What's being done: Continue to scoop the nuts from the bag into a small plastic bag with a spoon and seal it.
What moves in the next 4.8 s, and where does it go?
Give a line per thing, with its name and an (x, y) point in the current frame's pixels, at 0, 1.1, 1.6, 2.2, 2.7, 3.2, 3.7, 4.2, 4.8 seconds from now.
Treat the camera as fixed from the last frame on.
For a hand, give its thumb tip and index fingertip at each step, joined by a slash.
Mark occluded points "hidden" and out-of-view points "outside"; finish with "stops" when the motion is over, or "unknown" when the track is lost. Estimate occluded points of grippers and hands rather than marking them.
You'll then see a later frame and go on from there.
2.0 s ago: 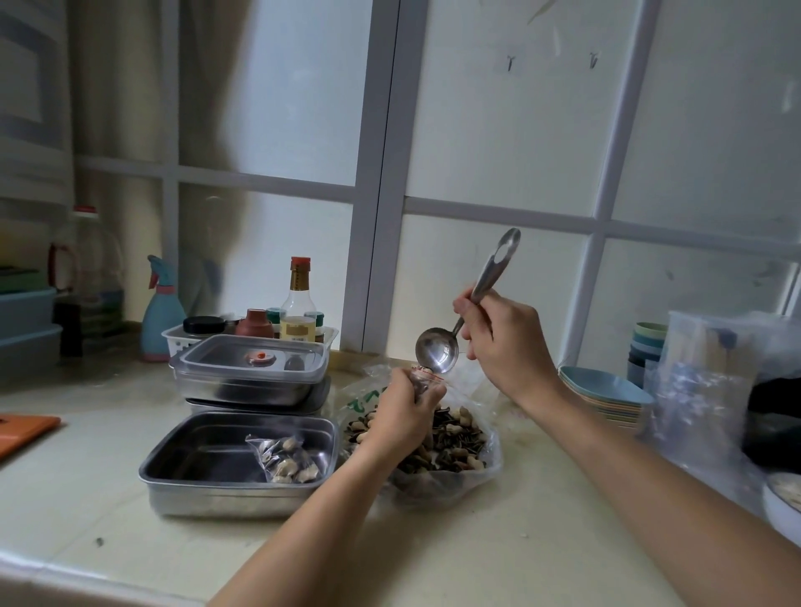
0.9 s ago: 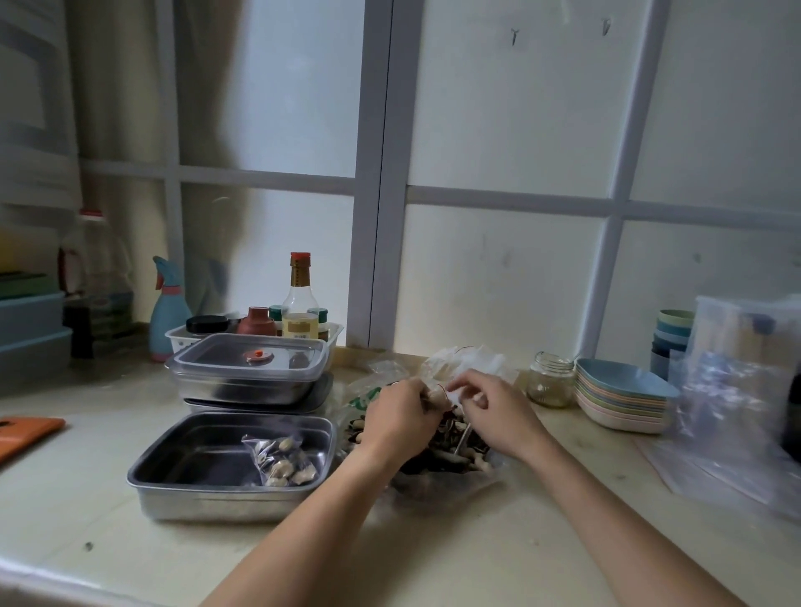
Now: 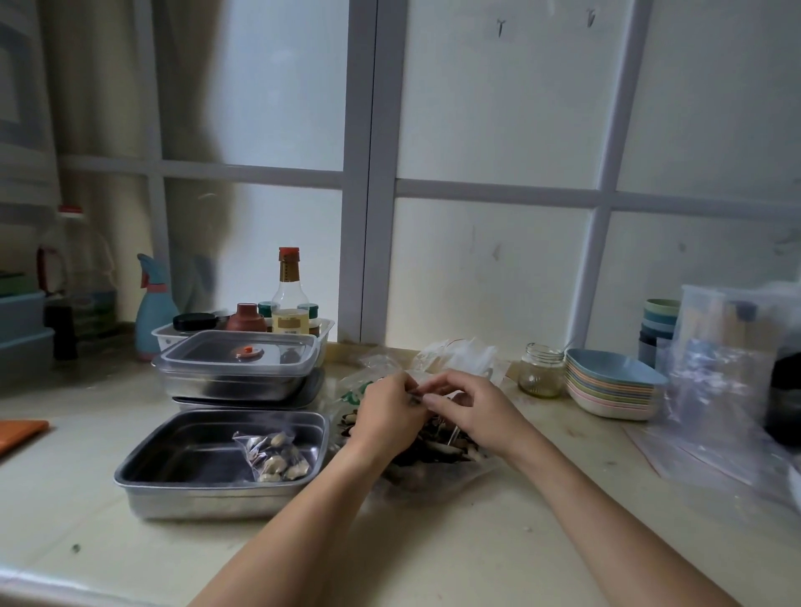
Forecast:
small clear zip bag with nuts: (419, 400) (428, 393) (434, 397) (429, 395) (433, 398) (436, 402) stops
left hand: (422, 396)/(420, 395) (457, 397)/(431, 389) (439, 385)/(434, 385) (429, 370)/(433, 380) (439, 374)/(446, 383) (445, 366)/(438, 381) (457, 378)/(438, 382) (465, 404)/(439, 384) (460, 383)/(440, 378)
right hand: (422, 397)/(417, 390) (444, 383)/(442, 386) (449, 375)/(453, 377) (450, 372)/(452, 375) (452, 368)/(449, 377) (450, 380)/(443, 381) (458, 394)/(459, 394) (462, 388)/(460, 394) (457, 381)/(462, 392)

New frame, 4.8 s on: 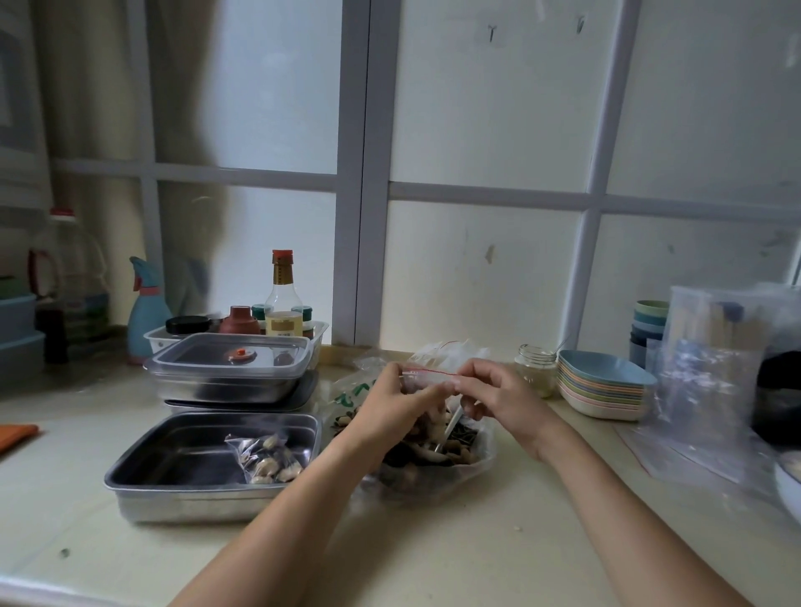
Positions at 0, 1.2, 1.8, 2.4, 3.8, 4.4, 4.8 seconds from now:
left hand: (451, 383)/(433, 379) (438, 371)/(440, 382) (439, 370)/(441, 384) (439, 370)/(440, 387) (438, 372)/(439, 388) (437, 372)/(439, 385) (435, 378)/(439, 389)

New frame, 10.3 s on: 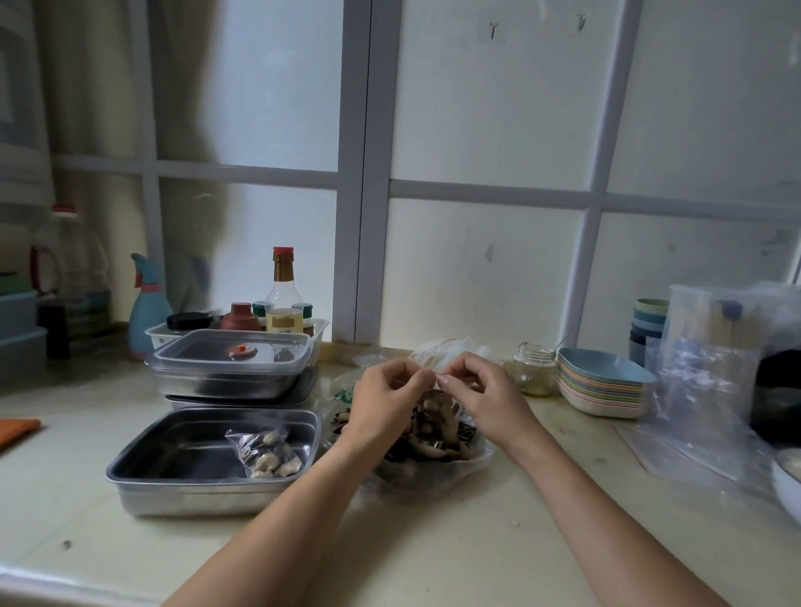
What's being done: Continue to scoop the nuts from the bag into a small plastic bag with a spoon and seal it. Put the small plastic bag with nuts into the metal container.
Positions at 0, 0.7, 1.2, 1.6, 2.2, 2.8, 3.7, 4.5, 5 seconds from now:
small clear zip bag with nuts: (434, 407) (429, 403) (433, 406) (440, 404) (435, 401) (293, 441) (249, 444) (253, 450) (255, 455)
clear container lid with red valve: (235, 349) (235, 349) (235, 349) (235, 349) (235, 349) (235, 349) (212, 347) (219, 348) (219, 348)
left hand: (432, 372)/(436, 385) (414, 363)/(420, 378) (429, 370)/(425, 383) (454, 388)/(424, 355) (431, 378)/(424, 377) (302, 385)/(321, 390) (219, 417)/(219, 415) (307, 381)/(309, 395) (398, 391)/(410, 393)
right hand: (438, 376)/(442, 385) (442, 375)/(449, 382) (444, 375)/(451, 384) (451, 373)/(459, 367) (448, 365)/(442, 408) (425, 392)/(422, 416) (303, 419)/(305, 427) (415, 389)/(406, 391) (447, 358)/(444, 357)

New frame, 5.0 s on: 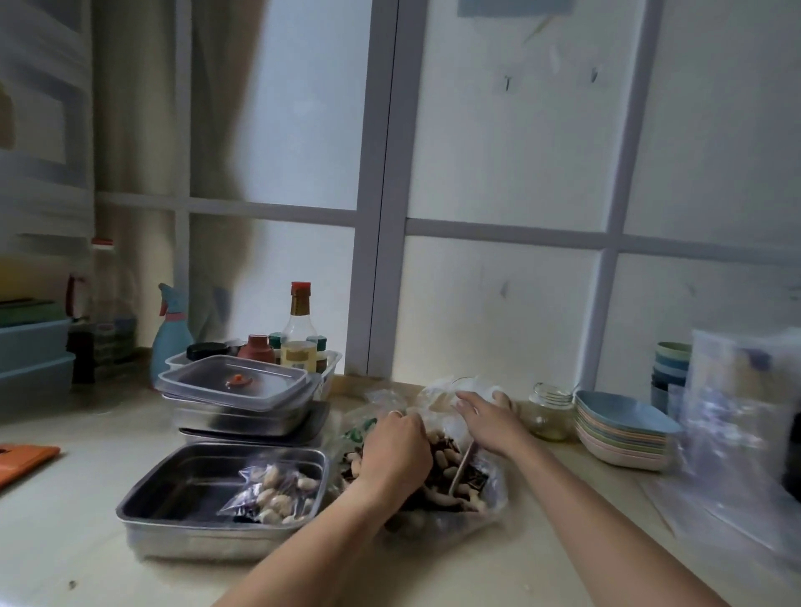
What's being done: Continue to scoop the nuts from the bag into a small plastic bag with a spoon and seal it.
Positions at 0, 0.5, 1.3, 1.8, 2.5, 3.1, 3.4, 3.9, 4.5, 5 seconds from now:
long metal spoon: (468, 453) (468, 453) (468, 453) (468, 453) (468, 453) (471, 452) (486, 440) (484, 435) (487, 441) (487, 444)
small clear zip bag: (464, 398) (472, 390) (453, 414) (443, 411) (427, 418) hidden hidden hidden hidden hidden
left hand: (408, 432)/(420, 434) (408, 415)/(421, 417) (452, 450)/(451, 385) (441, 422)/(429, 374) (441, 418)/(428, 416) (392, 417)/(379, 419) (393, 426)/(381, 428) (384, 418)/(394, 458) stops
right hand: (459, 398)/(456, 396) (482, 384)/(483, 376) (455, 413)/(453, 407) (469, 392)/(446, 392) (440, 400)/(423, 409) (487, 439)/(468, 435) (503, 411)/(494, 405) (493, 409)/(485, 416) (498, 418)/(493, 422) (491, 413)/(478, 418)

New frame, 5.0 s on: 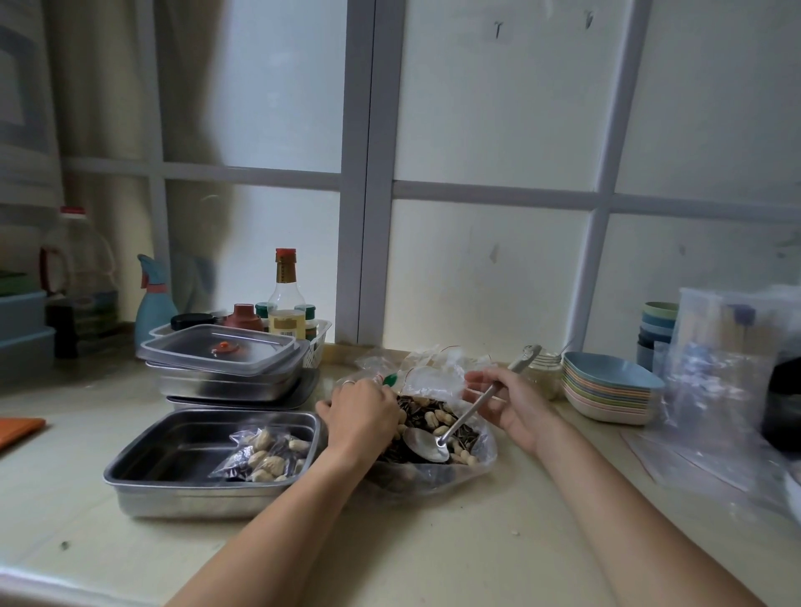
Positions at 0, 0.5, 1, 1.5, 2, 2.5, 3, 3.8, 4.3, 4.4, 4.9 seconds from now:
long metal spoon: (477, 404) (480, 402) (467, 384) (477, 380) (477, 379) (478, 374) (485, 375) (491, 365) (490, 346) (487, 342) (492, 337)
left hand: (376, 384)/(382, 415) (375, 384)/(382, 411) (369, 373)/(381, 409) (389, 354)/(406, 365) (391, 374)/(398, 393) (414, 395)/(407, 407) (430, 413)/(399, 385) (429, 416)/(416, 383) (437, 401)/(414, 377) (437, 401)/(415, 377) (441, 396)/(405, 397)
right hand: (481, 374)/(468, 379) (476, 366)/(475, 368) (465, 361)/(461, 375) (478, 352)/(477, 369) (476, 357)/(476, 374) (474, 361)/(473, 374) (492, 357)/(483, 372) (503, 343)/(491, 359) (495, 326)/(486, 343) (489, 323)/(482, 341) (497, 320)/(486, 338)

